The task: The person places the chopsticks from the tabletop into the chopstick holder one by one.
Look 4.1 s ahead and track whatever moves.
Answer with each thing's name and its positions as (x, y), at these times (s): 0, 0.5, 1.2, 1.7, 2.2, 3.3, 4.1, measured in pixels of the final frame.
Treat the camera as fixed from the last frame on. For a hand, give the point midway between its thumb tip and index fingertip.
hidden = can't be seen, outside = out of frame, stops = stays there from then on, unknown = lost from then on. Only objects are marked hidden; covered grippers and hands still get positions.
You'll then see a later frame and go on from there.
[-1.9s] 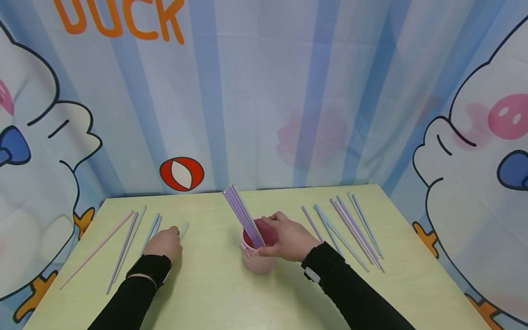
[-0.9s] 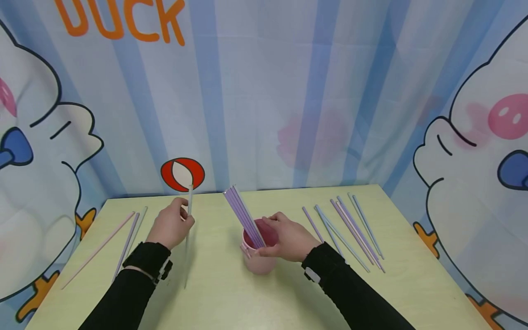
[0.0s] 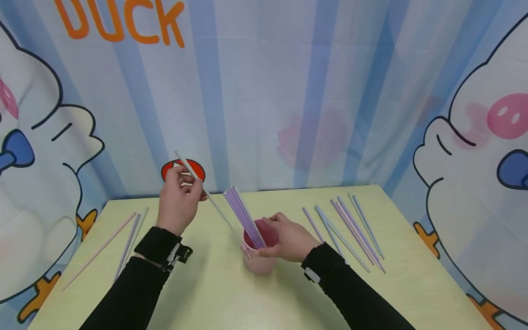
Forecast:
pale green chopstick: (205, 192) (221, 198) (236, 215) (241, 223) stops
left hand: (200, 174) (213, 178) (230, 198) (237, 208) (234, 211) (163, 233) (163, 237)

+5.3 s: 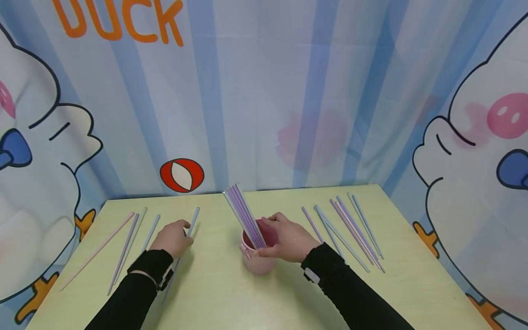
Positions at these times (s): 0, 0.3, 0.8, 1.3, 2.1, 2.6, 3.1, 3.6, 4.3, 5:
light blue chopstick: (180, 254) (188, 239) (200, 207) (208, 190) (230, 211) (238, 221) (239, 225) stops
left hand: (195, 228) (195, 213) (200, 189) (204, 176) (227, 197) (234, 208) (237, 214) (223, 217) (170, 226) (162, 231)

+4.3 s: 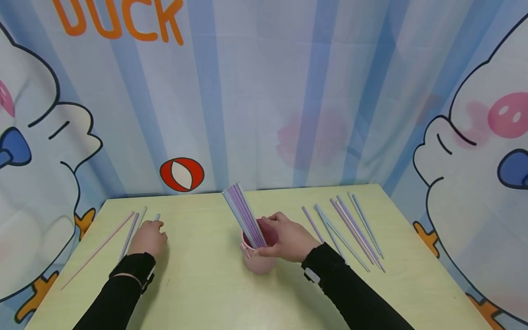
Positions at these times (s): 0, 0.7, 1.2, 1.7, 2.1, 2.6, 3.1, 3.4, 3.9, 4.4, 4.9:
light blue chopstick: (141, 254) (142, 253) (145, 254) (149, 256) (159, 254) (175, 231) (197, 202) (206, 191) (221, 197) (230, 210) (236, 221)
left hand: (170, 225) (162, 230) (163, 235) (166, 233) (170, 223) (179, 201) (193, 179) (200, 172) (215, 179) (226, 194) (232, 204)

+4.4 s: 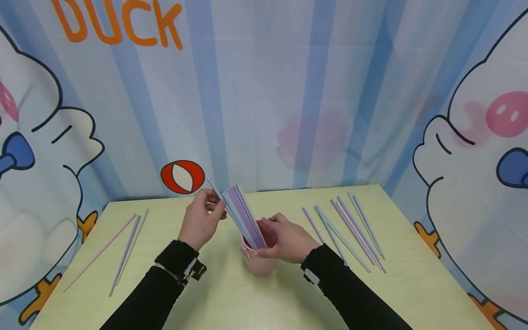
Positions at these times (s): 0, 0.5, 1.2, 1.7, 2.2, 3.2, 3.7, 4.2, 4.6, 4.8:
light blue chopstick: (230, 212) (236, 222) stops
pale green chopstick: (133, 246) (133, 246) (133, 246) (133, 246) (133, 246) (135, 246) (146, 251) (157, 256) (169, 255) (173, 246)
left hand: (226, 196) (232, 205) (232, 211) (206, 215) (169, 223) (154, 233) (160, 234) (170, 238) (180, 231) (181, 221)

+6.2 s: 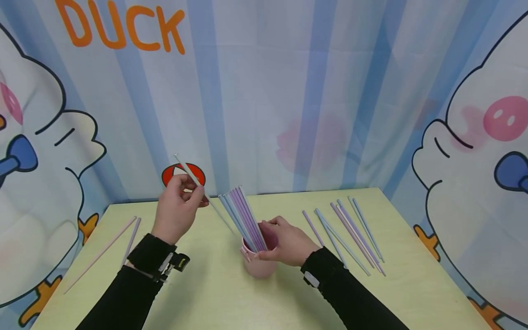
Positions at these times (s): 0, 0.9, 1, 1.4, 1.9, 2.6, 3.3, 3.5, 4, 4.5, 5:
pale green chopstick: (205, 195) (227, 215) (230, 218) (235, 226) (237, 228) stops
lavender chopstick: (126, 257) (126, 257) (126, 257) (126, 257) (126, 257) (126, 257) (126, 257) (126, 257) (126, 257) (130, 256) (141, 256)
left hand: (205, 184) (226, 203) (228, 207) (233, 215) (236, 219) (224, 223) (167, 228) (157, 231) (150, 235) (150, 237) (159, 240)

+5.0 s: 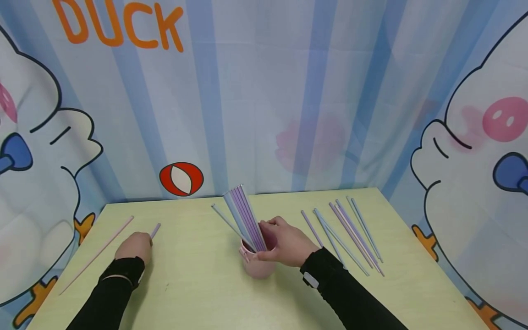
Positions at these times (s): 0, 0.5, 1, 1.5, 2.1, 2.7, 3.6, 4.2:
lavender chopstick: (139, 257) (154, 259) (167, 248) (188, 225) (202, 203) (218, 210) (230, 223) (238, 229)
left hand: (157, 240) (169, 238) (180, 219) (188, 201) (197, 186) (211, 191) (221, 205) (230, 212)

